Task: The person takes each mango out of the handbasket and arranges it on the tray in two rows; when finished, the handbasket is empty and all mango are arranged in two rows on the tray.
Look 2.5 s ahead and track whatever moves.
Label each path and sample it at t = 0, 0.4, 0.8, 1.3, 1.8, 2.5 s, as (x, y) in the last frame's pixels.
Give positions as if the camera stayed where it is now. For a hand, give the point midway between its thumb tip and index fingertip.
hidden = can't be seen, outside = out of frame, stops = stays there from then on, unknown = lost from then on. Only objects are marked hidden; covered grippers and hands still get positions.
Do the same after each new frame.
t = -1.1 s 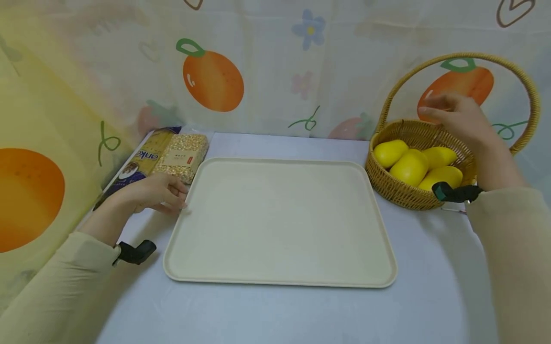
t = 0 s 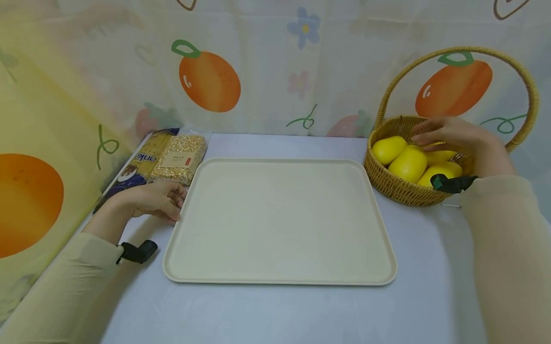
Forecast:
yellow mango: (408, 164) (408, 164) (408, 164) (408, 165) (407, 164) (417, 126)
right hand: (405, 136) (399, 144) (399, 150) (399, 152) (399, 154) (418, 108)

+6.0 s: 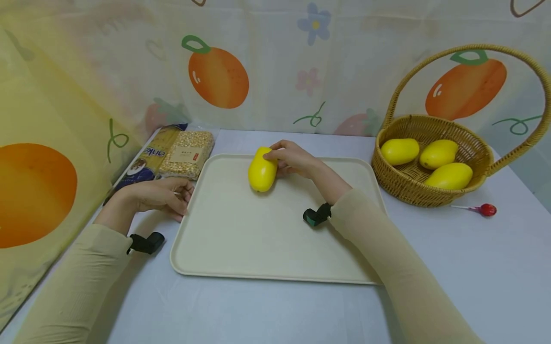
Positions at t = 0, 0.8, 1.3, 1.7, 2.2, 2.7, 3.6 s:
right hand: (262, 153) (262, 153) (265, 153) (274, 150) (291, 142) (311, 121) (358, 99)

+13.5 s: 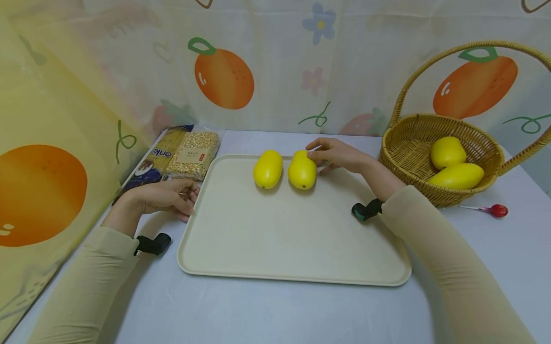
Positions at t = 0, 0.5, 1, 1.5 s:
right hand: (302, 152) (309, 141) (321, 127) (344, 113)

